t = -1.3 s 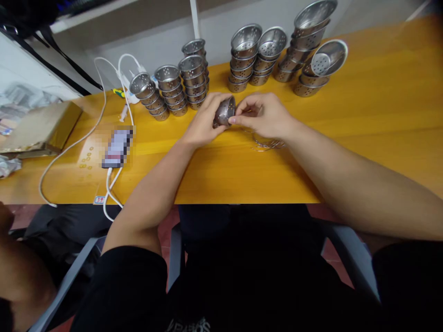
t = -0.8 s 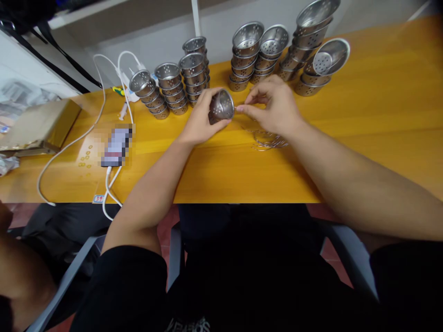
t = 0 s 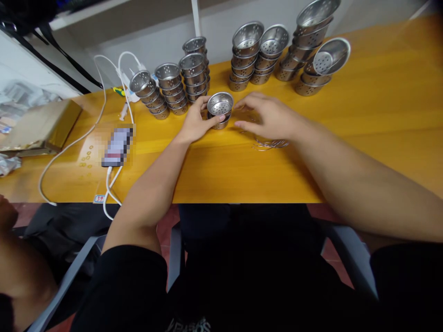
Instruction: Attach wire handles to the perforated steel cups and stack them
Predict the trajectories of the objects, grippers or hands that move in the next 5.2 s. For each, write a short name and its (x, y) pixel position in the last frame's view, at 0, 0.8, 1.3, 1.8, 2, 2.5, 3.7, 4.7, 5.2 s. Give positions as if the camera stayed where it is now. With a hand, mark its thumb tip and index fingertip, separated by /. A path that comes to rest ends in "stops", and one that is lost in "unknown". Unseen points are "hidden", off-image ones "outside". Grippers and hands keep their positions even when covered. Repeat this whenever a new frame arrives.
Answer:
perforated steel cup: (331, 56) (331, 56) (331, 56) (325, 58) (327, 55) (259, 76) (225, 106) (214, 96) (213, 93)
left hand: (226, 119)/(216, 101) (229, 127)/(221, 111) (218, 115)/(212, 96) (220, 117)/(213, 99) (221, 119)/(212, 98) (226, 123)/(214, 84) (227, 120)/(232, 87) (222, 113)/(210, 79) (216, 110)/(207, 79)
right hand: (230, 127)/(225, 112) (228, 122)/(225, 117) (270, 82)/(271, 63) (302, 84)/(329, 46) (302, 84)/(331, 40) (247, 98)/(250, 89) (224, 124)/(222, 107) (237, 116)/(234, 109) (232, 116)/(231, 100)

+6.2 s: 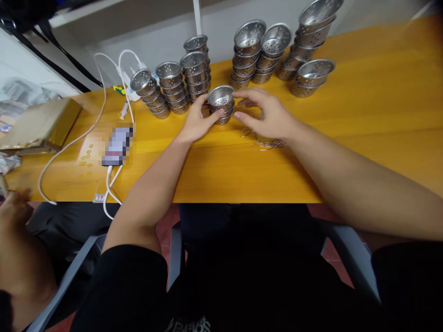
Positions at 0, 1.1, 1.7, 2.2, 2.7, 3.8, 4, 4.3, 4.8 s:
perforated steel cup: (315, 72) (315, 72) (306, 75) (275, 85) (230, 99) (229, 102) (229, 104) (227, 101) (201, 88)
left hand: (222, 113)/(217, 97) (222, 121)/(211, 90) (222, 120)/(211, 91) (227, 123)/(210, 77) (238, 124)/(232, 83) (230, 119)/(240, 82) (230, 119)/(241, 85) (229, 119)/(236, 84) (206, 99)/(200, 74)
right hand: (230, 118)/(223, 95) (311, 80)/(336, 35) (293, 97)/(317, 63) unknown

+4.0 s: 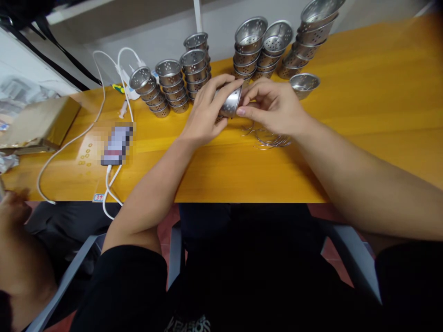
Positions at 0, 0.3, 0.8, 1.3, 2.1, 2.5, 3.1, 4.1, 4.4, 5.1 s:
perforated steel cup: (222, 112) (222, 112) (222, 112) (222, 112) (222, 112) (225, 119) (226, 119) (226, 119) (225, 116) (224, 107)
perforated steel cup: (222, 99) (222, 99) (222, 99) (222, 99) (222, 99) (229, 108) (229, 110) (228, 111) (227, 108) (224, 98)
perforated steel cup: (230, 102) (228, 99) (201, 87) (215, 88) (217, 90) (222, 91) (228, 92) (228, 94) (228, 93) (224, 81)
left hand: (231, 118)/(242, 83) (229, 118)/(237, 82) (206, 97)/(200, 72) (213, 102)/(207, 82) (214, 102)/(209, 77) (217, 104)/(217, 77) (222, 108)/(222, 84) (223, 109)/(222, 92) (229, 126)/(222, 89) (211, 114)/(209, 98)
right hand: (234, 115)/(241, 110) (236, 116)/(241, 111) (239, 128)/(248, 120) (231, 123)/(224, 97) (232, 123)/(223, 93) (228, 117)/(225, 99) (228, 117)/(227, 86) (227, 115)/(222, 87) (228, 121)/(227, 76) (281, 94)/(304, 77)

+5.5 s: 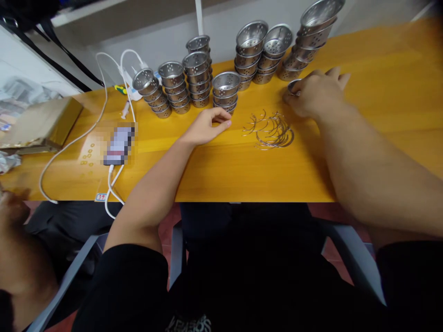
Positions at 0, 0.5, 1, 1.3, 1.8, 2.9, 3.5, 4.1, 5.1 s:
perforated steel cup: (226, 107) (226, 107) (226, 107) (226, 107) (226, 107) (226, 107) (226, 107) (224, 119) (219, 111)
perforated steel cup: (226, 100) (226, 100) (226, 100) (226, 100) (226, 100) (226, 100) (226, 100) (226, 109) (219, 102)
perforated steel cup: (226, 85) (226, 85) (226, 85) (226, 85) (226, 85) (226, 85) (226, 85) (229, 99) (220, 94)
perforated steel cup: (294, 89) (282, 81) (232, 107) (229, 107) (229, 108) (206, 93) (202, 93) (217, 86) (218, 78)
left hand: (226, 125)/(230, 121) (228, 123)/(229, 118) (236, 111)/(234, 99) (238, 115)/(230, 99) (240, 121)/(232, 98) (209, 84)/(208, 82) (198, 82)/(209, 92) (222, 97)/(208, 61) (213, 90)/(208, 84)
right hand: (280, 87)/(291, 96) (273, 93)/(276, 93) (224, 129)/(231, 122) (230, 129)/(236, 124) (235, 123)/(234, 120) (242, 129)/(254, 123) (240, 116)/(232, 85) (233, 124)/(227, 95) (224, 129)/(222, 88)

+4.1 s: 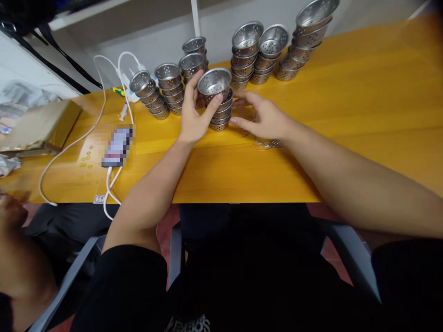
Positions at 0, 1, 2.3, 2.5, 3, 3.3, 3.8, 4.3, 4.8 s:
perforated steel cup: (221, 120) (216, 112) (218, 92) stops
perforated steel cup: (222, 110) (216, 103) (218, 84) stops
perforated steel cup: (224, 101) (216, 95) (219, 75) stops
perforated steel cup: (214, 87) (215, 79) (219, 60) stops
stack of perforated steel cups: (242, 73) (242, 73) (242, 73) (242, 73) (238, 79) (238, 79) (278, 87) hidden hidden
perforated steel cup: (247, 37) (247, 37) (247, 37) (247, 37) (239, 40) (240, 41) (300, 49) hidden hidden
perforated steel cup: (244, 53) (244, 53) (244, 53) (244, 53) (237, 56) (237, 57) (289, 67) hidden hidden
left hand: (218, 98)/(204, 63) (209, 91)/(205, 85) (224, 125)/(226, 115) (223, 126)/(226, 117) (222, 127)/(224, 118) (222, 127)/(224, 118) (222, 127)/(224, 119) (222, 128)/(225, 119) (228, 121)/(227, 109)
right hand: (229, 124)/(224, 96) (221, 130)/(218, 89) (240, 104)/(245, 78) (254, 83)/(265, 44) (230, 68)/(238, 48) (238, 68)/(238, 52) (285, 84)/(289, 64) unknown

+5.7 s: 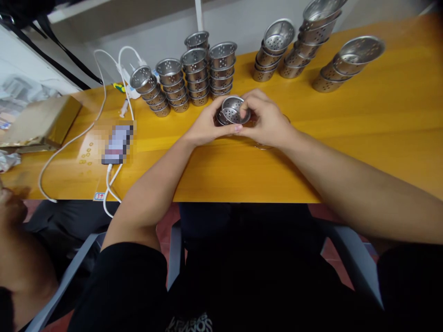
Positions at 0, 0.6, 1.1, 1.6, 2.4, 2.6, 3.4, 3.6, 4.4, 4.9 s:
perforated steel cup: (235, 110) (229, 112) (230, 113) (219, 104) (221, 107) (222, 106) (247, 104) (247, 105) (249, 101) (249, 101)
perforated steel cup: (221, 115) (216, 117) (217, 117) (207, 110) (209, 112) (210, 111) (220, 114) (221, 113) (229, 119) (230, 118)
left hand: (247, 127)/(240, 101) (240, 131)/(233, 101) (234, 133)/(232, 101) (226, 125)/(219, 94) (228, 125)/(220, 97) (229, 125)/(222, 97) (229, 134)/(220, 95) (231, 131)/(221, 97) (233, 142)/(234, 109) (235, 141)/(234, 106)
right hand: (223, 137)/(235, 119) (234, 136)/(241, 120) (235, 130)/(241, 123) (244, 134)/(252, 127) (265, 131)/(265, 132) (264, 122)/(265, 122) (243, 113)/(249, 113) (240, 116)/(247, 114) (231, 140)/(236, 136) (234, 132)/(234, 127)

